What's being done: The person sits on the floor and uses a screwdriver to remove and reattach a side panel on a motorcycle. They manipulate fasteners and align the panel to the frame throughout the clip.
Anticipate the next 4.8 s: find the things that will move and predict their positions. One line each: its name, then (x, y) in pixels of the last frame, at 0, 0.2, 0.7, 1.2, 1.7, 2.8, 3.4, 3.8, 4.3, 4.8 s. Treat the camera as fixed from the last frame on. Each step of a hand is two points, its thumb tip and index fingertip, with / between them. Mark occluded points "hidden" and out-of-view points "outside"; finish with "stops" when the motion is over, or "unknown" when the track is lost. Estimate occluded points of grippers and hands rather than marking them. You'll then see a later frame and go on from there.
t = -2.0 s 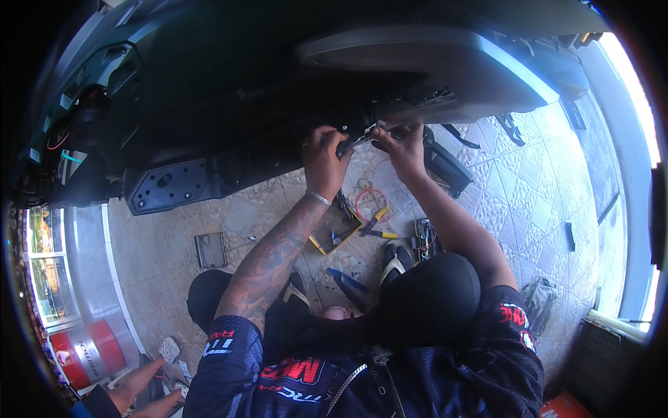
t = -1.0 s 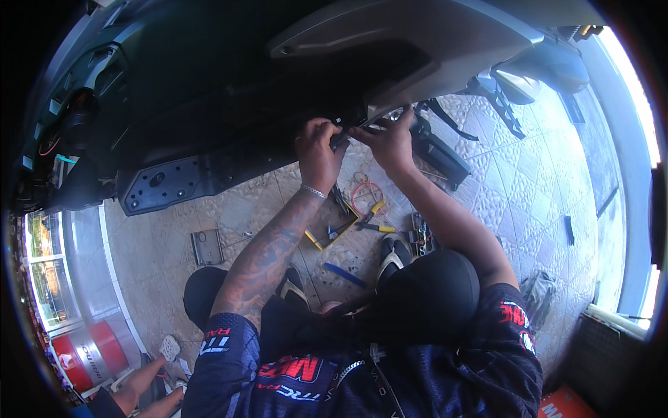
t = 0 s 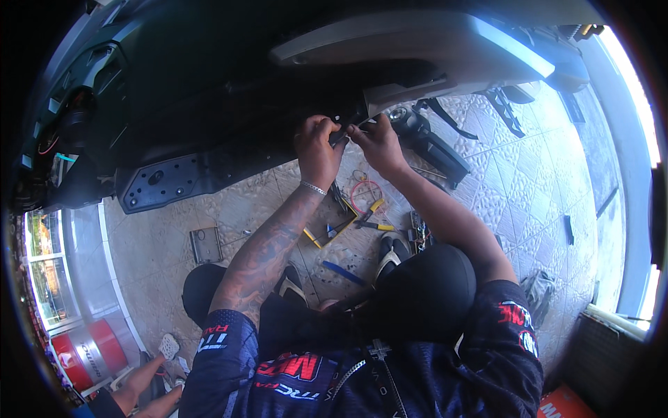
silver motorcycle side panel: (438, 44) (438, 52) (436, 43) (433, 39) (430, 38) (440, 24) (462, 36) (467, 43) (463, 40) (455, 36)
left hand: (341, 140)/(336, 131) (342, 140)/(336, 130) (343, 139)/(335, 132) (344, 139)/(334, 132) (344, 141)/(337, 132) (352, 138)/(345, 128) stops
right hand: (350, 128)/(361, 119) (349, 128)/(364, 117) (349, 127)/(370, 111) (354, 117)/(371, 105) (368, 109)/(397, 94) (411, 77)/(457, 76) (377, 110)/(411, 95) (381, 112)/(415, 104) (373, 131)/(387, 107) (366, 125)/(397, 106)

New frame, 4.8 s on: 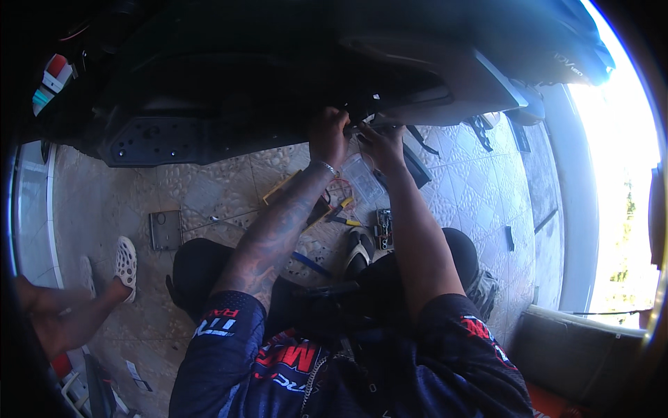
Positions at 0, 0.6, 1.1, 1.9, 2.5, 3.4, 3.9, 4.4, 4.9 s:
silver motorcycle side panel: (451, 71) (455, 73) (456, 88) (460, 89) (453, 70) (447, 67) (455, 80) (448, 78) (447, 79)
right hand: (360, 126)/(386, 115) (362, 126)/(375, 114) (363, 128)/(378, 118) (361, 128)/(379, 120) (360, 124)/(380, 113) (353, 130)/(373, 115) (354, 130)/(372, 110) (349, 127)/(373, 115) (349, 128)/(375, 117)

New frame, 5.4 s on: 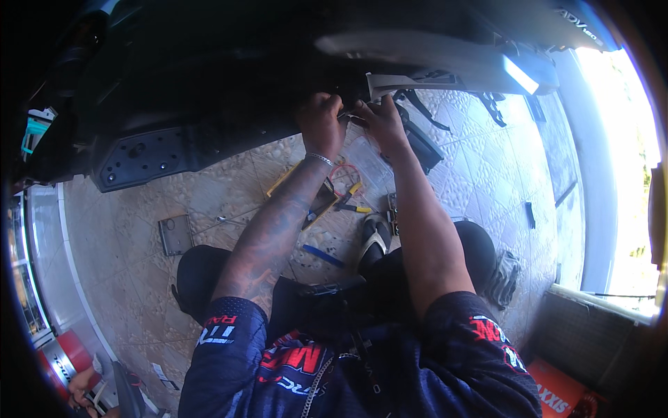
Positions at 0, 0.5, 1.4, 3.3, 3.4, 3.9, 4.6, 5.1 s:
silver motorcycle side panel: (454, 59) (445, 44) (438, 24) (436, 95) (436, 94) (425, 86) (416, 55) (418, 57)
left hand: (342, 115)/(339, 107) (340, 116)/(339, 108) (347, 118)/(342, 107) (342, 134)/(337, 121) (341, 136)/(336, 123) (339, 130)/(330, 122) stops
right hand: (352, 104)/(369, 92) (363, 95)/(373, 93) (396, 71)/(462, 66) (433, 99)/(438, 92) (431, 101)/(433, 94) (418, 105)/(430, 96) (410, 93)/(432, 77) (407, 92)/(428, 81)

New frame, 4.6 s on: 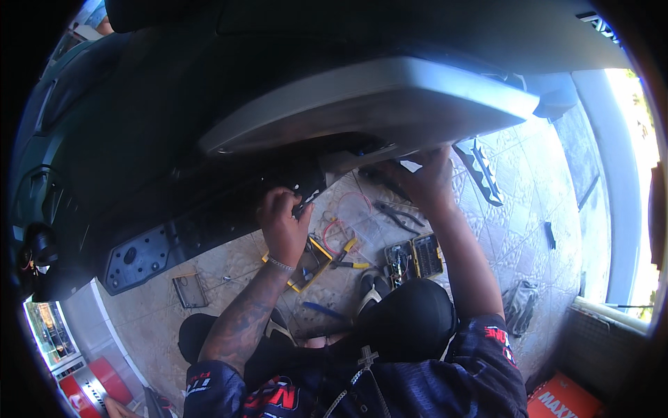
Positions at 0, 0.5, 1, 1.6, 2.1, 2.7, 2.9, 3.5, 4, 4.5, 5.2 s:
silver motorcycle side panel: (386, 107) (391, 106) (385, 92) (385, 92) (380, 88) (388, 85) (386, 89) (389, 87) (390, 90) (390, 88) (391, 80)
right hand: (383, 162)/(410, 133) (381, 157)/(408, 135) (378, 161)/(427, 134) (362, 165)/(429, 132) (353, 165)/(433, 129) (307, 201)/(315, 180) (306, 200)/(315, 180) (305, 195)/(317, 181) (315, 183)/(320, 174) (340, 165)/(339, 154) (334, 167)/(359, 139)

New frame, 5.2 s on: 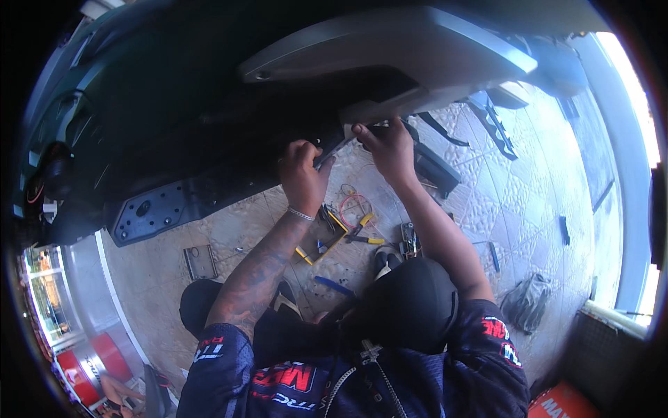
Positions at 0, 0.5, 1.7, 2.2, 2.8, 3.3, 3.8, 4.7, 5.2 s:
silver motorcycle side panel: (409, 52) (412, 61) (407, 41) (413, 48) (408, 109) (404, 115) (404, 114) (405, 92) (398, 63)
left hand: (330, 164)/(319, 158) (333, 162)/(319, 157) (337, 162)/(326, 155) (335, 162)/(326, 156) (339, 174)/(330, 168) (337, 173)/(330, 167) (336, 171)/(326, 166) (335, 172)/(324, 167) (333, 170)/(319, 165)
right hand: (355, 130)/(380, 107) (413, 92)/(397, 78) (402, 102)/(444, 81) (440, 120)/(453, 89) (464, 128)/(471, 107) (462, 135)/(469, 123) (454, 125)/(462, 117) (394, 124)/(427, 105) (436, 88)/(480, 66)

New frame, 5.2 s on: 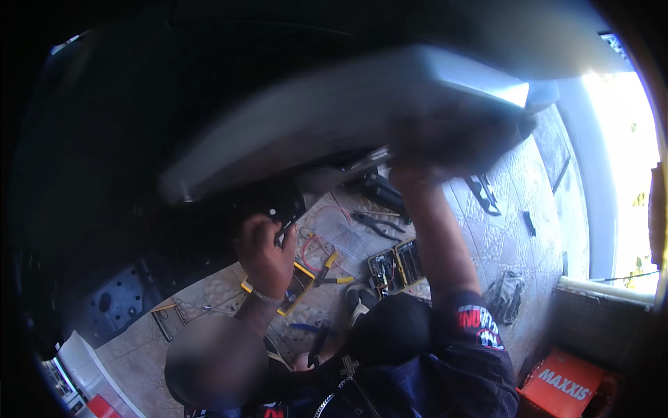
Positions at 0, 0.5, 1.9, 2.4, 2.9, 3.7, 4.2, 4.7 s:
silver motorcycle side panel: (365, 113) (364, 119) (374, 143) (366, 130) (365, 129) (361, 139) (363, 171) (358, 182)
right hand: (413, 145)/(467, 113) (379, 158)/(457, 120) (367, 185)/(411, 148) (330, 198)/(420, 158) (364, 183)/(418, 150) (363, 168)/(386, 142) (366, 172)/(385, 151) (367, 172)/(382, 155)

